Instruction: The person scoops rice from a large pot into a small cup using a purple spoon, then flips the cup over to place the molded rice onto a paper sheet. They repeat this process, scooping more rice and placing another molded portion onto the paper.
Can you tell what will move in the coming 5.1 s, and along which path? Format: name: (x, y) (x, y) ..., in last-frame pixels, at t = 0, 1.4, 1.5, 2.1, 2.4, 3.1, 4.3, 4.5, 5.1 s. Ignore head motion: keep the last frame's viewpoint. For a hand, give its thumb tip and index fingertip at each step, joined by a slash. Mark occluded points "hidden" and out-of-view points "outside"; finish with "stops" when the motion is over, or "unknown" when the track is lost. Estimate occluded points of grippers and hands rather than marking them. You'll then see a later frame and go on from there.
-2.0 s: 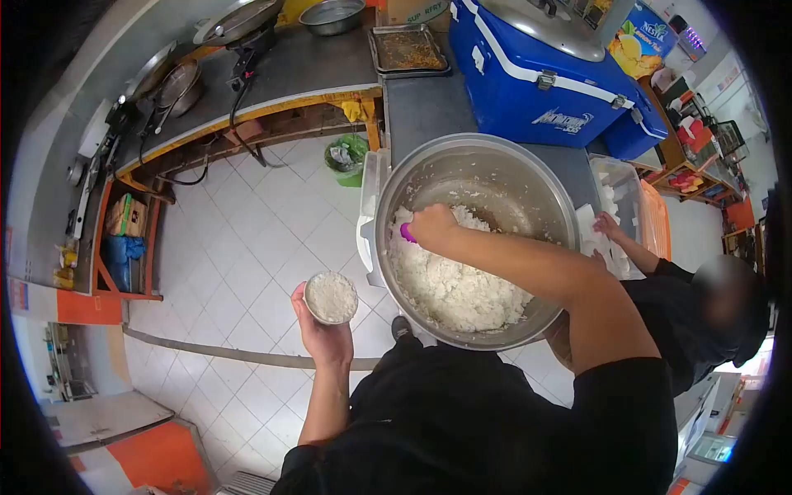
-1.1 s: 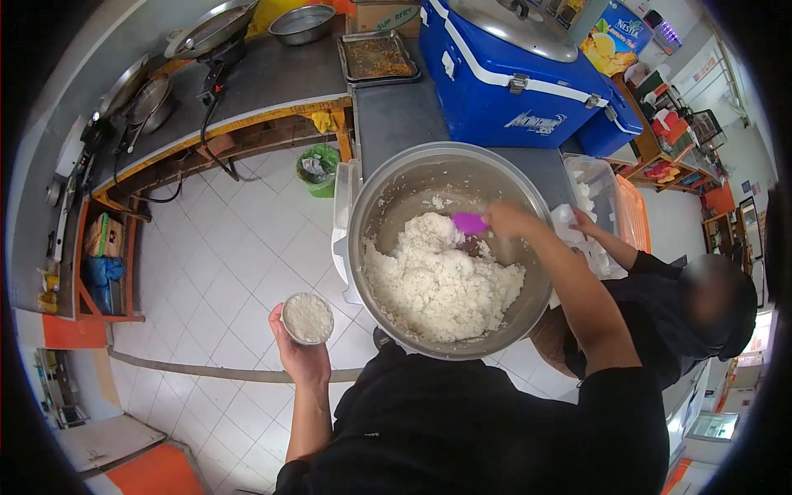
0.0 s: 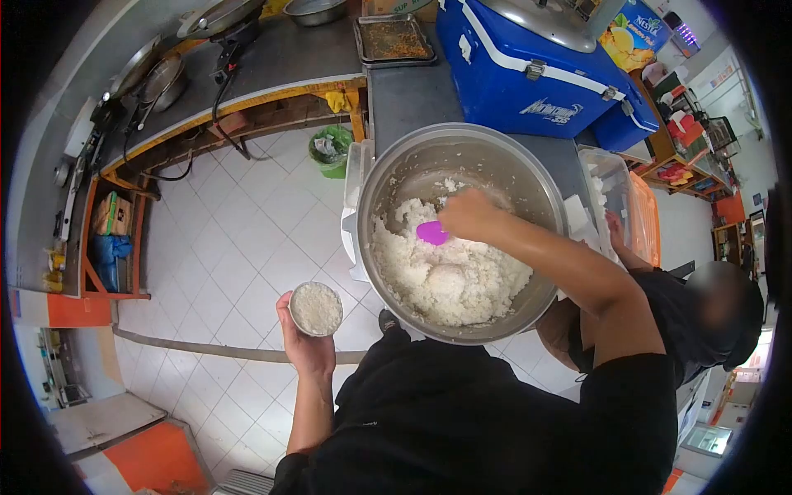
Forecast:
small white cup: (314, 309) (314, 306) (315, 306) (322, 308) (324, 303) (318, 316) (319, 311) (307, 321) (346, 290)
purple rice spoon: (434, 231) (440, 289) (442, 276) (464, 238) (465, 269) (398, 242) (446, 183) (494, 197) (492, 274)
left hand: (280, 310)/(291, 294) (282, 305)/(292, 290) (282, 304)/(292, 289) (289, 306)/(300, 292) (292, 300)/(303, 284) (283, 316)/(294, 303) (284, 308)/(296, 294) (275, 321)/(284, 306) (305, 286)/(325, 266)
right hand: (453, 228)/(456, 226) (468, 297)/(466, 297) (475, 283)/(472, 282) (478, 248)/(482, 252) (487, 277)/(479, 270) (412, 237)/(414, 236) (453, 183)/(456, 183) (506, 194)/(508, 193) (504, 296)/(504, 296)

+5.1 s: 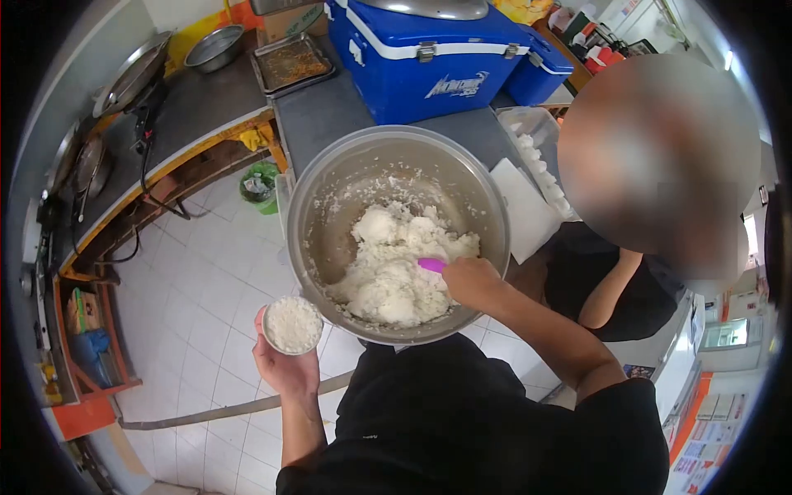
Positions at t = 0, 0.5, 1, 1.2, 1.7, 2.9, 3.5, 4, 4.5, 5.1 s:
small white cup: (292, 325) (519, 281) (539, 192) (542, 170) (402, 240) (309, 309) (381, 290) (391, 270) (392, 274) (326, 287)
purple rice spoon: (434, 265) (540, 272) (545, 317) (563, 293) (502, 232) (420, 291) (424, 262) (416, 276) (416, 264) (430, 302)
left hand: (254, 333)/(267, 309) (498, 259)/(525, 258) (529, 214)/(527, 199) (545, 169)/(542, 153) (392, 234)/(377, 213) (266, 310)/(289, 287) (358, 273)/(376, 261) (376, 263)/(383, 244) (369, 271)/(376, 248) (279, 277)/(329, 260)
right hand: (452, 282)/(453, 282) (546, 303)/(543, 298) (552, 338)/(549, 336) (565, 315)/(560, 317) (514, 260)/(507, 256) (445, 295)/(444, 292) (443, 271)/(447, 271) (437, 293)/(435, 296) (443, 278)/(438, 291) (458, 306)/(455, 306)

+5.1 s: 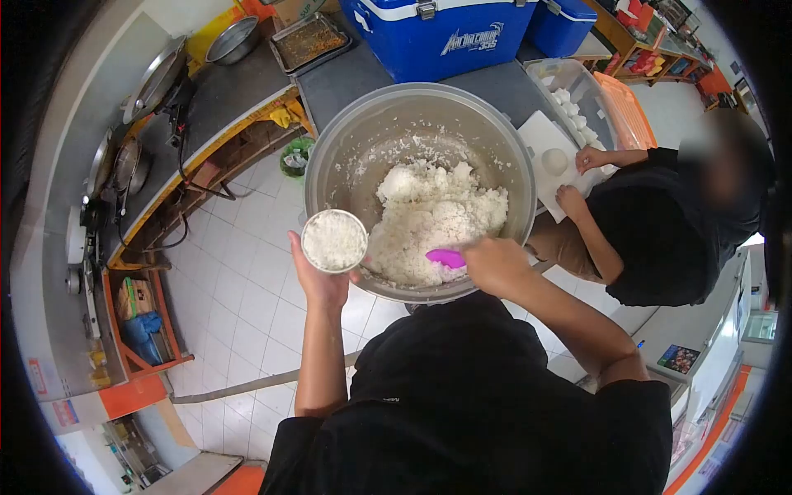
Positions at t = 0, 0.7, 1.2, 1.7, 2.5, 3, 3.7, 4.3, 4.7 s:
small white cup: (334, 241) (373, 244) (376, 229) (372, 226) (378, 222) (377, 219) (296, 300) (308, 352) (165, 263)
purple rice spoon: (448, 257) (388, 236) (428, 203) (400, 218) (410, 217) (411, 226) (411, 206) (433, 275) (433, 253)
left hand: (286, 233)/(337, 215) (340, 227)/(362, 223) (349, 229)/(359, 206) (361, 221)/(363, 207) (354, 218)/(366, 197) (354, 224)/(357, 198) (259, 307)/(291, 272) (268, 355)/(300, 328) (77, 156)/(184, 134)
right hand: (477, 261)/(476, 262) (418, 265)/(413, 239) (451, 237)/(444, 216) (422, 247)/(409, 231) (435, 230)/(424, 230) (434, 240)/(421, 242) (444, 203)/(428, 200) (449, 275)/(449, 268) (460, 253)/(457, 248)

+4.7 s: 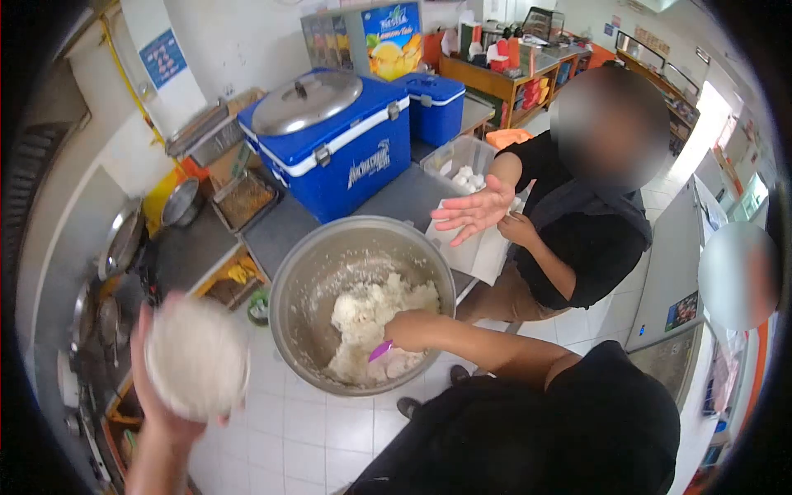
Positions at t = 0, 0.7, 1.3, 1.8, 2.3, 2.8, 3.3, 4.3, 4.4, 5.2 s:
small white cup: (197, 358) (377, 332) (461, 330) (478, 307) (469, 304) (490, 295) (496, 294) (468, 269) (464, 251) (331, 356)
purple rice spoon: (381, 350) (483, 310) (515, 312) (511, 285) (534, 328) (575, 367) (578, 355) (567, 348) (567, 350) (441, 291)
left hand: (140, 303)/(197, 297) (353, 316)/(384, 305) (434, 325)/(464, 304) (476, 291)/(475, 284) (450, 295)/(476, 275) (466, 283)/(497, 268) (471, 285)/(504, 273) (454, 269)/(460, 260) (454, 242)/(450, 239) (317, 363)/(314, 352)
right hand: (401, 343)/(399, 341) (501, 320)/(488, 308) (532, 320)/(525, 318) (525, 295)/(523, 303) (551, 335)/(545, 337) (576, 375)/(579, 380) (580, 364)/(579, 368) (571, 356)/(570, 357) (571, 359)/(570, 360) (466, 295)/(463, 292)

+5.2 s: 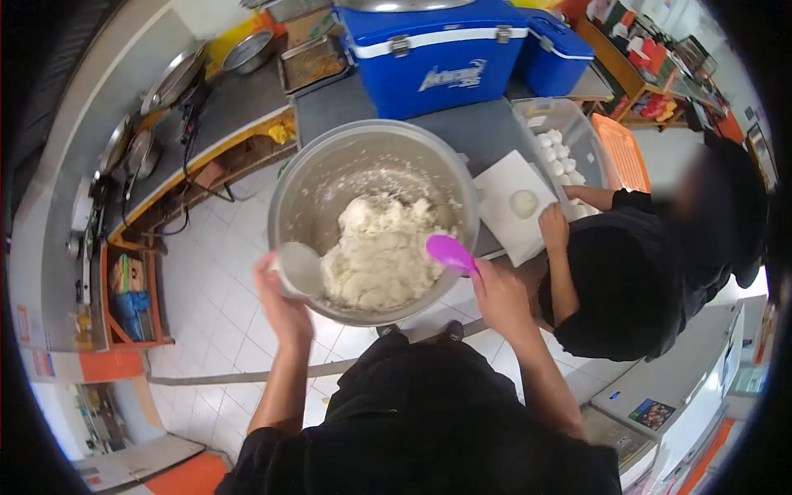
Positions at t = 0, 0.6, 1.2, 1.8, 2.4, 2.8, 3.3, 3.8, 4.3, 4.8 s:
small white cup: (298, 270) (289, 300) (338, 257) (322, 238) (320, 244) (318, 243) (295, 232) (316, 229) (354, 289) (271, 263)
purple rice spoon: (453, 255) (389, 283) (333, 233) (346, 245) (334, 243) (351, 232) (313, 248) (357, 227) (332, 237) (405, 230)
left hand: (279, 273)/(284, 258) (284, 297)/(275, 288) (317, 244)/(338, 235) (310, 244)/(312, 223) (309, 239)/(312, 221) (301, 239)/(309, 222) (286, 250)/(288, 219) (245, 236)/(313, 206) (276, 241)/(363, 252) (237, 258)/(270, 236)
right hand: (476, 276)/(475, 269) (395, 288)/(403, 287) (356, 236)/(364, 235) (356, 275)/(365, 285) (347, 266)/(361, 274) (367, 249)/(372, 270) (329, 272)/(325, 292) (377, 254)/(379, 235) (371, 236)/(343, 221) (419, 257)/(422, 249)

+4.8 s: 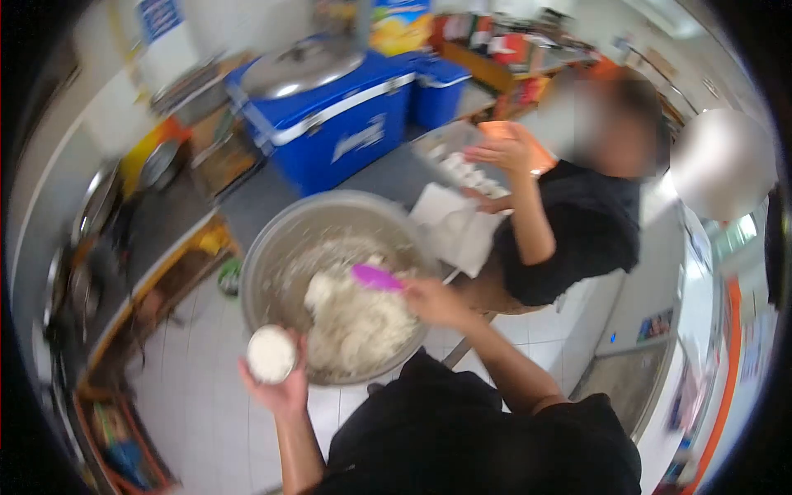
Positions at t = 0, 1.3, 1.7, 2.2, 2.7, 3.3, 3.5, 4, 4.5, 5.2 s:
small white cup: (272, 354) (337, 316) (342, 320) (309, 327) (450, 281) (481, 293) (486, 298) (491, 299) (496, 299) (506, 293)
purple rice spoon: (380, 278) (406, 281) (84, 213) (432, 303) (542, 375) (548, 358) (550, 366) (548, 354) (556, 346) (574, 324)
left hand: (238, 360)/(262, 329) (316, 324)/(324, 290) (333, 311)/(346, 289) (288, 340)/(299, 308) (428, 284)/(445, 261) (463, 294)/(476, 275) (465, 299)/(481, 280) (471, 300)/(485, 283) (476, 300)/(490, 283) (487, 291)/(501, 277)
right hand: (402, 296)/(400, 289) (438, 287)/(436, 278) (129, 243)/(143, 249) (463, 308)/(460, 319) (547, 379)/(548, 386) (555, 365)/(556, 371) (553, 371)/(553, 377) (552, 362)/(551, 367) (559, 354)/(558, 357) (574, 328)/(570, 328)

